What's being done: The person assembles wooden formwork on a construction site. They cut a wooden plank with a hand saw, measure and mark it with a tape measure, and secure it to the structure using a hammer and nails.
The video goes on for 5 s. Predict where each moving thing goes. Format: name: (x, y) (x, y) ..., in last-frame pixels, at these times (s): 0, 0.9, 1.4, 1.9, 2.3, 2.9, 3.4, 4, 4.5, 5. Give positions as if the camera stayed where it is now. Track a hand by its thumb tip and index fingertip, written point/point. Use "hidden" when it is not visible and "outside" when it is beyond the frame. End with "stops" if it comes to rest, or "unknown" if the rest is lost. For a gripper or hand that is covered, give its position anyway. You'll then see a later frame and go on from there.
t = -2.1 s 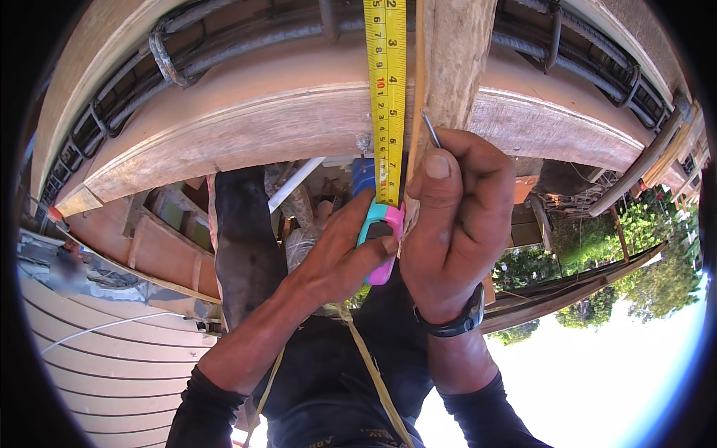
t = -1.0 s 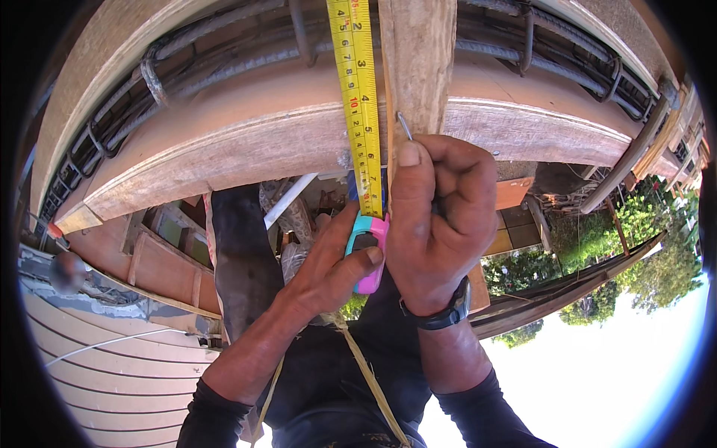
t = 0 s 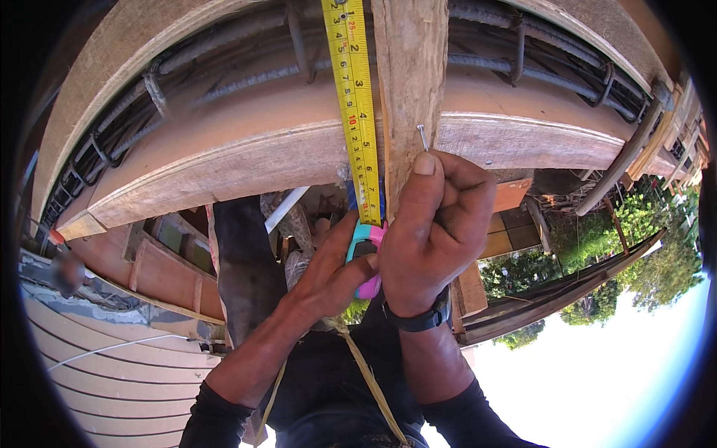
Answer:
pink and teal tape measure: (366, 258) (369, 257) (369, 257) (369, 255) (301, 300) (213, 336) (181, 322) (93, 314) (62, 310) (72, 265)
steel nail: (423, 139) (428, 142) (407, 146) (468, 146) hidden hidden hidden hidden hidden hidden
left hand: (375, 260)/(379, 219) (381, 255)/(377, 225) (381, 255)/(382, 224) (382, 253)/(378, 228) (332, 284)/(336, 243) (251, 298)/(258, 246) (170, 274)/(217, 244) (92, 291)/(134, 253) (58, 284)/(75, 247) (65, 255)/(73, 244)
right hand: (414, 165)/(432, 160) (421, 166)/(432, 164) (417, 168)/(425, 164) (476, 163)/(457, 164) (389, 166)/(361, 184) (104, 266)/(173, 318) (123, 327)/(121, 329) (108, 310)/(105, 313) (59, 345)/(56, 343) unknown

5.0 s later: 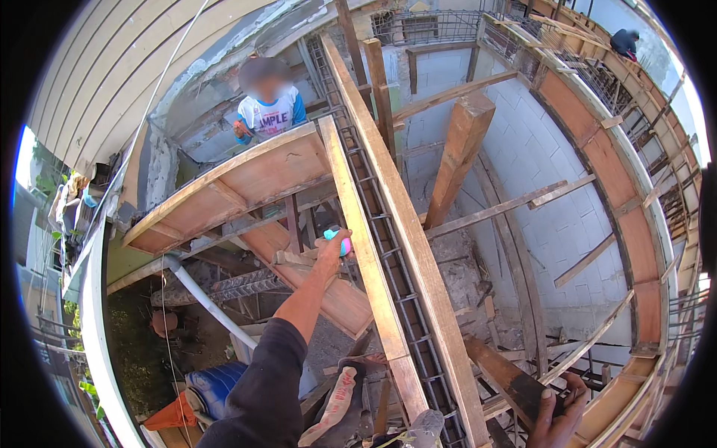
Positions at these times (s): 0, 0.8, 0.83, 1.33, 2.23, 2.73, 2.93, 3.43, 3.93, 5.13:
pink and teal tape measure: (339, 241) (351, 214) (354, 213) (365, 185) (363, 168) stops
left hand: (348, 229)/(344, 235) (352, 202)/(356, 211) (354, 201)/(357, 210) (368, 184)/(358, 186) (365, 178)/(358, 174) (399, 275)/(395, 257) (422, 292)/(423, 272) unknown
right hand: (550, 391)/(570, 377) (571, 399)/(567, 394) (571, 398)/(568, 393) (571, 407)/(573, 414) (569, 420)/(566, 425) (564, 410)/(561, 412) (558, 416)/(557, 414) (546, 387)/(552, 393) outside unknown

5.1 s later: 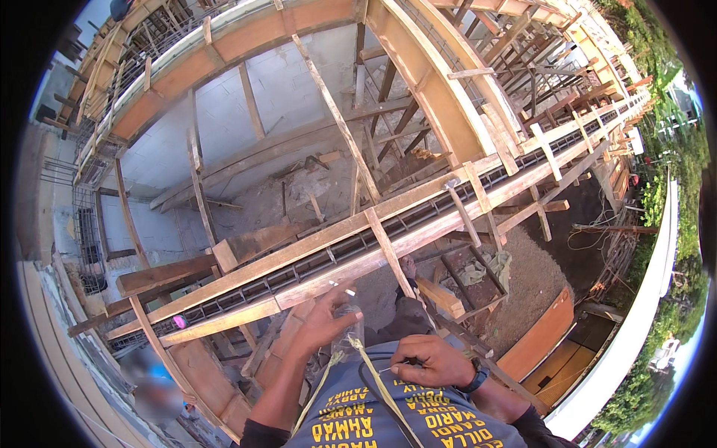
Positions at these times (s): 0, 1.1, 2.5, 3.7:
white cigarette: (343, 289) (358, 298) hidden hidden
left hand: (360, 317)/(351, 286) (379, 302)/(370, 293) (373, 288)/(360, 277) (368, 285)/(360, 277)
right hand: (399, 368)/(395, 362) (396, 349)/(394, 335) (382, 341)/(367, 325) (404, 362)/(401, 351)

